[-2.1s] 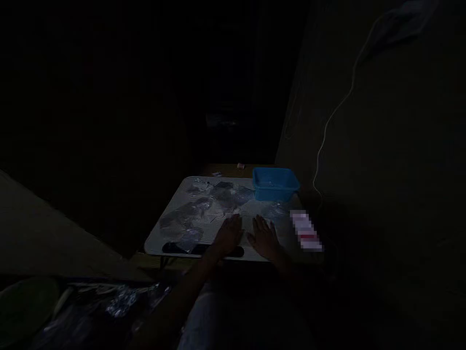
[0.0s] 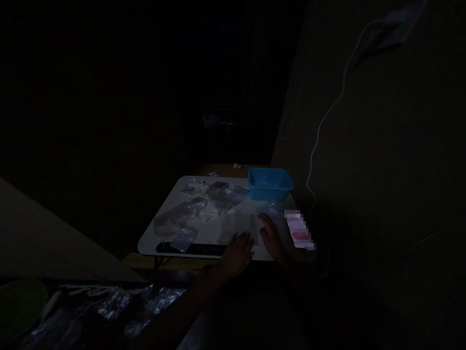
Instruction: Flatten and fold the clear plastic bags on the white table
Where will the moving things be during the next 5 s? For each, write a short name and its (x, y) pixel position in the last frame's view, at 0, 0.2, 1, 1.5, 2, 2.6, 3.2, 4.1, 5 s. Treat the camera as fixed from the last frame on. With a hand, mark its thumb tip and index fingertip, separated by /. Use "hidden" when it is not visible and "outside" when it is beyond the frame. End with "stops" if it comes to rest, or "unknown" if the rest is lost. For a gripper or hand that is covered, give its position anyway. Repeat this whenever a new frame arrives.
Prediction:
clear plastic bag: (239, 227) (237, 228) (237, 233) (240, 230) (242, 225) (244, 231) (242, 233) stops
left hand: (252, 253)/(255, 240) (251, 258)/(253, 244) (245, 257)/(253, 254) (230, 228)/(233, 228) (230, 218)/(233, 216) (235, 223)/(233, 226) (231, 228)/(232, 230) (230, 225)/(233, 221) (224, 228)/(224, 231)
right hand: (263, 229)/(257, 216) (262, 229)/(256, 218) (261, 229)/(255, 220) (249, 240)/(248, 229) (253, 231)/(249, 226) (250, 225)/(249, 226) (254, 230)/(252, 233) (259, 230)/(254, 219) (254, 234)/(249, 226)

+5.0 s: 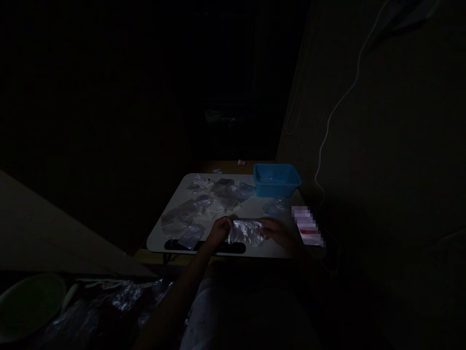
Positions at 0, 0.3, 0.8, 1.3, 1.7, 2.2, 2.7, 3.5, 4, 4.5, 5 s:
left hand: (230, 224)/(230, 227) (234, 222)/(235, 220) (239, 227)/(241, 226) (236, 224)/(237, 228) (239, 230)/(245, 223) (235, 225)/(237, 228) (236, 232)/(240, 222) (240, 240)/(238, 223) stops
right hand: (261, 231)/(256, 223) (261, 228)/(257, 227) (260, 227)/(257, 229) (258, 229)/(257, 230) (258, 225)/(259, 233) (262, 226)/(259, 226) (267, 226)/(259, 223) (276, 225)/(269, 218) (245, 238)/(238, 225) (250, 237)/(248, 224) (261, 229)/(262, 219)

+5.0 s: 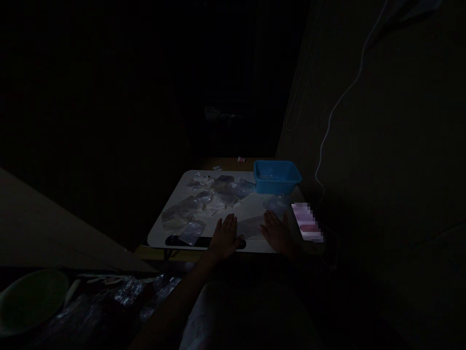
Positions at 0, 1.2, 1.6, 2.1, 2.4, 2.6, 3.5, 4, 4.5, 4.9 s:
clear plastic bag: (250, 227) (251, 226) (241, 228) (249, 228) (249, 228) (251, 227) (251, 230) (247, 228) (242, 221) (242, 220)
right hand: (261, 226)/(262, 215) (263, 226)/(263, 214) (242, 233)/(241, 218) (255, 229)/(255, 216) (259, 226)/(260, 214) (263, 224)/(267, 213) (252, 224)/(251, 224) (247, 219)/(251, 223) (246, 216)/(245, 218) (248, 218)/(249, 222)

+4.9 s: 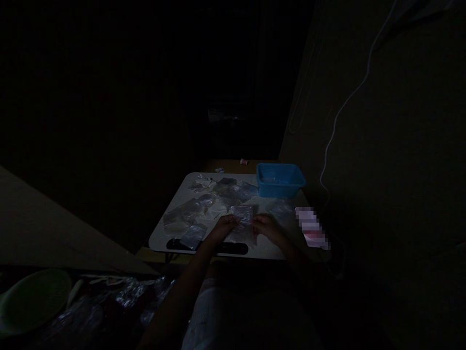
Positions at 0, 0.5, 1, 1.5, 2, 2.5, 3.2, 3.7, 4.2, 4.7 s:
left hand: (240, 221)/(239, 225) (240, 222)/(238, 227) (237, 223)/(241, 221) (235, 222)/(239, 221) (241, 226)/(247, 213) (243, 231)/(246, 217) (242, 231)/(244, 217) unknown
right hand: (250, 222)/(251, 226) (251, 223)/(252, 226) (253, 225)/(250, 225) (253, 222)/(251, 217) (258, 225)/(253, 214) (242, 227)/(243, 215) stops

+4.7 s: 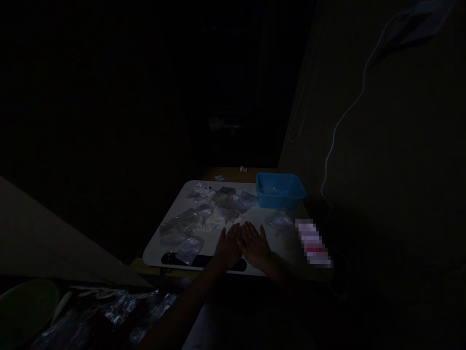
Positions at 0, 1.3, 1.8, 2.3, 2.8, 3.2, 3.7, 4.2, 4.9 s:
left hand: (239, 245)/(243, 229) (241, 237)/(236, 220) (227, 227)/(226, 218) (245, 242)/(248, 226) (244, 247)/(247, 230) (244, 247)/(247, 231) (245, 246)/(248, 230) (247, 242)/(245, 227) (242, 233)/(245, 227)

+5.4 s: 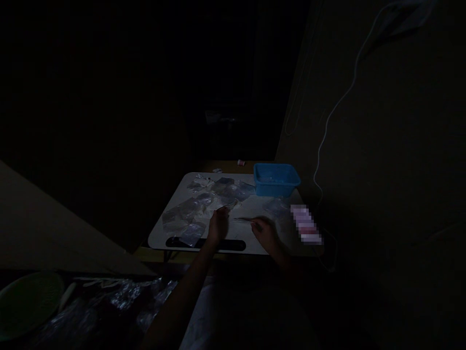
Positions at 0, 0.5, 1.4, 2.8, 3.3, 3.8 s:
clear plastic bag: (244, 220) (248, 223) (247, 224) (251, 223) (247, 209) (249, 220)
left hand: (217, 210)/(229, 205) (231, 215)/(234, 208) (245, 229)/(248, 218) (244, 228)/(245, 214) (229, 214)/(231, 208) (240, 223)/(244, 212)
right hand: (253, 223)/(248, 220) (258, 218)/(255, 212) (248, 230)/(248, 217) (250, 218)/(254, 220) (255, 214)/(252, 214) (258, 226)/(254, 214)

